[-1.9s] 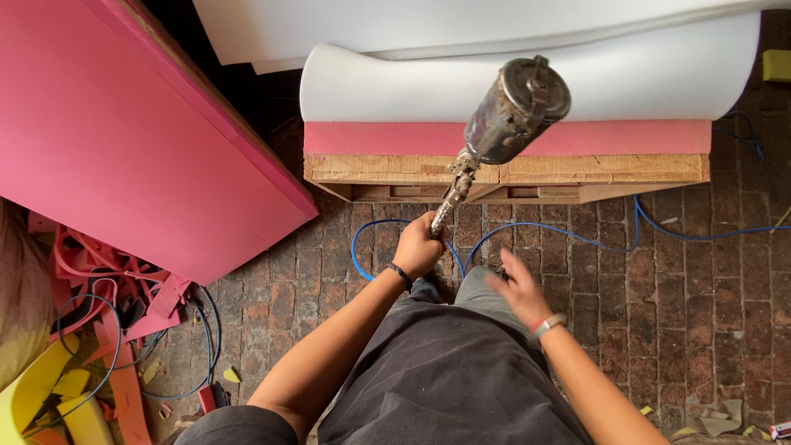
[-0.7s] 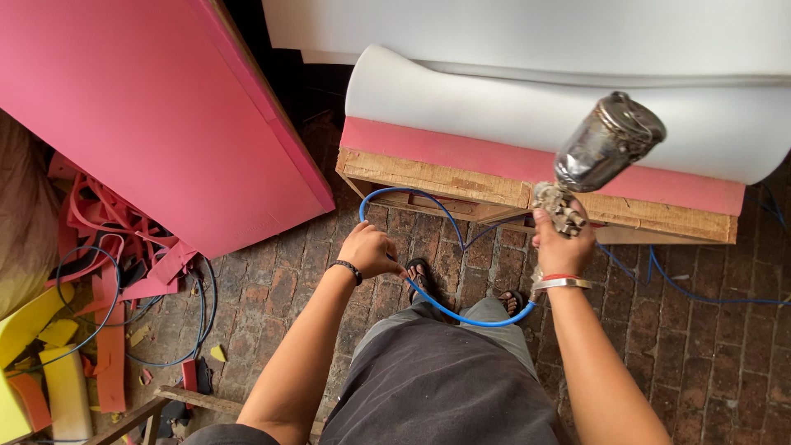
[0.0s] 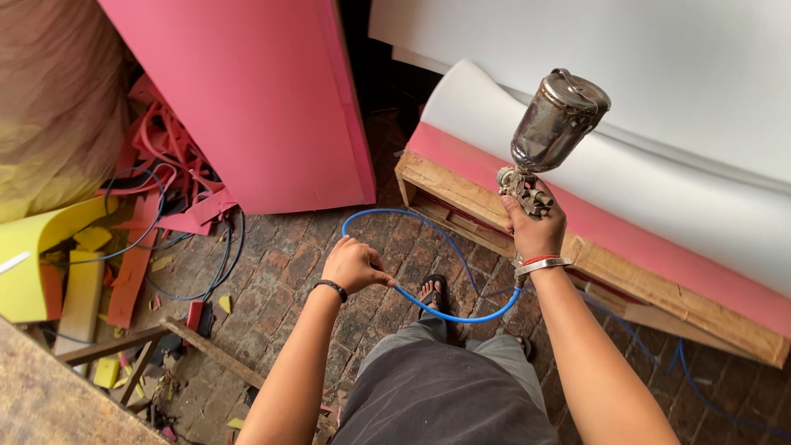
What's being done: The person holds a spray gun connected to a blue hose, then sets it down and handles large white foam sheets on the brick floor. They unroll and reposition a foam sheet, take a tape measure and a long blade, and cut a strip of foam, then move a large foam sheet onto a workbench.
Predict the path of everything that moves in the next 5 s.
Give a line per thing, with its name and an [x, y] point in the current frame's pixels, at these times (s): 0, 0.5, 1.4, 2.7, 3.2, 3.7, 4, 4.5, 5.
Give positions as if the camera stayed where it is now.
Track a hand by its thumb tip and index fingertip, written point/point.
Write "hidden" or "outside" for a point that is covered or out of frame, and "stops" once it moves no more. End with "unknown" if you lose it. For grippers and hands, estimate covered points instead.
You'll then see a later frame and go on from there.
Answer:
metal spray gun: [540, 153] [507, 160] [539, 189] [639, 298] [686, 334] [738, 385] outside outside [729, 316]
blue air hose: [420, 305] [413, 313] [424, 322] [444, 345] [458, 352] [476, 362] [496, 373] [546, 389] [525, 379]
left hand: [394, 286]/[377, 276] [387, 295]/[373, 282] [402, 298]/[392, 276] [431, 307]/[427, 286] [445, 314]/[440, 293] [460, 328]/[451, 299] [480, 341]/[465, 310] [527, 354]/[504, 321] [499, 334]/[473, 309]
right hand: [506, 195]/[516, 175] [483, 202]/[489, 188] [506, 230]/[511, 221] [583, 313]/[612, 313] [620, 339]/[651, 340] [661, 374]/[683, 378] [703, 411]/[732, 421] [763, 427]/outside [666, 328]/[680, 322]

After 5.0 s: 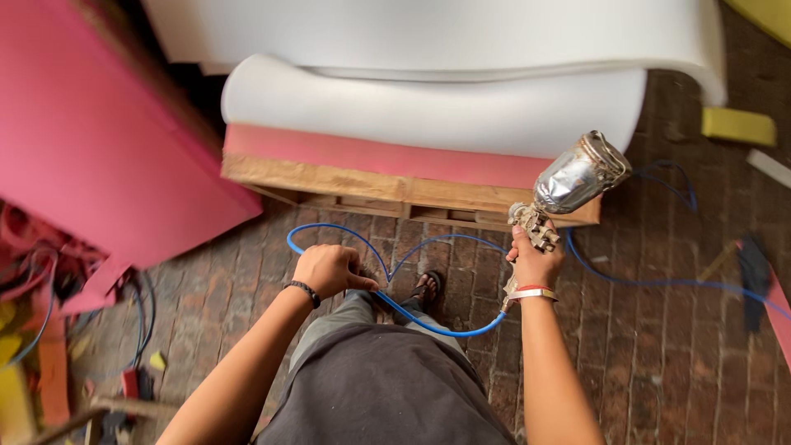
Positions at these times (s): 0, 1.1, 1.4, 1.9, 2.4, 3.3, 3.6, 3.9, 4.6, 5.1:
metal spray gun: [557, 197] [370, 120] [335, 122] [360, 140] [388, 154] [484, 195] [496, 220] [523, 224] [608, 225] [635, 229]
blue air hose: [412, 318] [315, 284] [295, 282] [300, 292] [315, 297] [339, 297] [351, 310] [361, 306] [420, 304] [446, 315]
left hand: [373, 288]/[348, 274] [292, 271]/[266, 273] [275, 269]/[254, 270] [277, 276]/[257, 273] [294, 274]/[277, 263] [324, 270]/[312, 255] [336, 280]/[326, 263] [346, 276]/[334, 259] [399, 269]/[384, 253] [429, 283]/[413, 265]
right hand: [516, 226]/[528, 217] [360, 167]/[364, 149] [326, 169]/[330, 147] [350, 185]/[360, 161] [372, 201]/[384, 178] [444, 226]/[459, 214] [457, 251]/[481, 239] [478, 254]/[499, 242] [554, 253]/[583, 244] [579, 259]/[602, 250]

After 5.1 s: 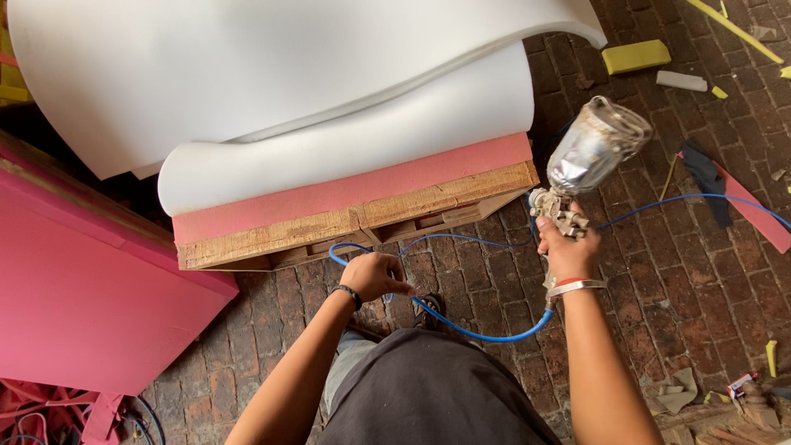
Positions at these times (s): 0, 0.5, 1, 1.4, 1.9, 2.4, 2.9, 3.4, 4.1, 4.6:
metal spray gun: [575, 174] [603, 205] [572, 201] [409, 185] [264, 189] [320, 195] [332, 207] [475, 208] outside [511, 363]
blue air hose: [442, 319] [457, 329] [441, 334] [375, 347] [300, 356] [319, 358] [299, 381] [338, 368] [363, 371] [316, 371]
left hand: [415, 295]/[395, 284] [429, 294]/[411, 284] [410, 302]/[393, 292] [337, 324]/[321, 315] [273, 353]/[259, 355] [290, 344]/[279, 337] [285, 334]/[279, 329] [312, 330]/[302, 323] [387, 321]/[389, 307] [355, 312]/[355, 303]
right hand: [539, 220]/[557, 204] [564, 237]/[586, 220] [537, 238]/[548, 225] [403, 233]/[402, 218] [277, 236]/[273, 216] [325, 242]/[326, 220] [326, 255]/[331, 247] [441, 248]/[455, 230] outside [454, 376]/[465, 368]

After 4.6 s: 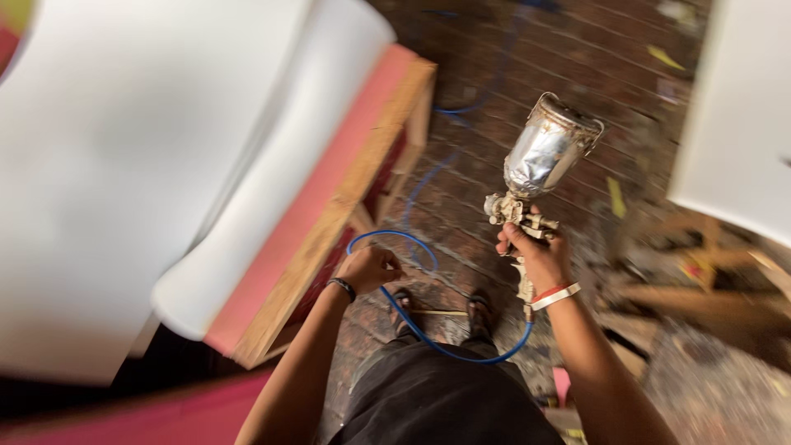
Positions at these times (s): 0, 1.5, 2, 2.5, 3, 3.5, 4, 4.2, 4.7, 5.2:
metal spray gun: [530, 177] [419, 93] [458, 58] [455, 79] [366, 171] [624, 184] outside outside outside hidden
blue air hose: [418, 333] [428, 313] [453, 284] [462, 306] [410, 347] [434, 332] [493, 281] [540, 262] [566, 254] [566, 254]
left hand: [402, 275]/[395, 271] [375, 291]/[367, 295] [413, 263]/[395, 254] [411, 281]/[396, 262] [375, 348]/[369, 319] [401, 321]/[408, 294] [503, 296]/[514, 265] [493, 331]/[503, 301] [442, 325]/[440, 297] [360, 289]/[354, 280]
right hand: [507, 223]/[508, 215] [419, 141]/[423, 121] [454, 106]/[463, 83] [454, 129]/[455, 121] [385, 219]/[384, 212] [576, 225]/[588, 214] [773, 374]/outside outside/[783, 391] [764, 351]/outside [434, 249]/[445, 226]

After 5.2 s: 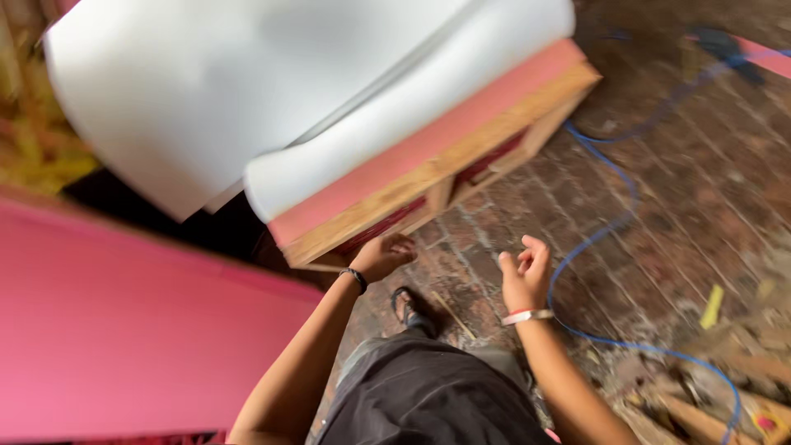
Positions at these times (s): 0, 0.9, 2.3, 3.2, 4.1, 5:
white foam sheet: [414, 111] [417, 115] [400, 169] [434, 188] [432, 182] [459, 168]
left hand: [414, 256]/[411, 246] [280, 200]/[266, 207] [305, 275]/[314, 268] [366, 262]/[369, 282] [381, 282]/[374, 294] [429, 294]/[426, 295]
right hand: [502, 257]/[524, 240] [442, 172]/[440, 165] [431, 181]/[402, 182] [327, 207]/[311, 181] [330, 270]/[319, 231] [521, 208]/[540, 188]

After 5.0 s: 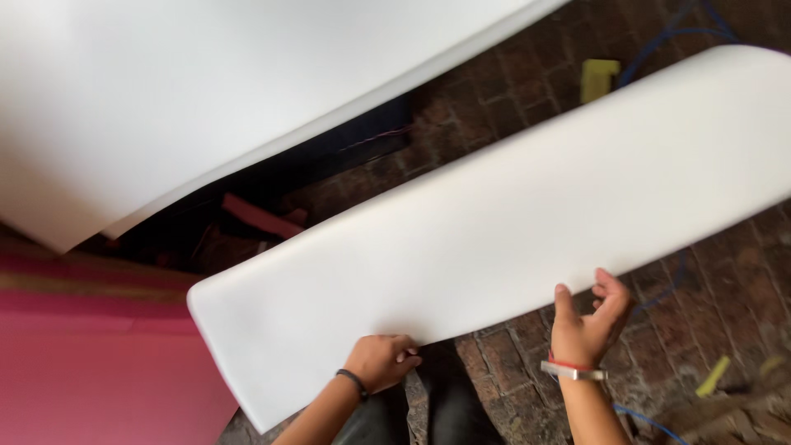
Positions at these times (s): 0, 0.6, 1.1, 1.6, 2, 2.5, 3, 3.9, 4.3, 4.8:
white foam sheet: [494, 235] [525, 210] [524, 188] [475, 196] [464, 236] [448, 227] [456, 235] [473, 236] [482, 230] [494, 229]
left hand: [418, 361]/[414, 355] [475, 231]/[477, 218] [476, 125]/[455, 107] [481, 105]/[452, 119] [603, 133]/[603, 69] [636, 190]/[657, 137] [485, 142]/[470, 121] [414, 173]/[401, 159] [517, 263]/[506, 213] [385, 206]/[374, 177]
right hand: [559, 285]/[595, 270] [608, 239]/[618, 228] [701, 183]/[656, 164] [651, 155]/[646, 143] [621, 218]/[612, 214] [587, 228]/[577, 224] [537, 274]/[537, 269] [489, 302]/[482, 291] [502, 292]/[494, 274] [478, 313]/[471, 306]

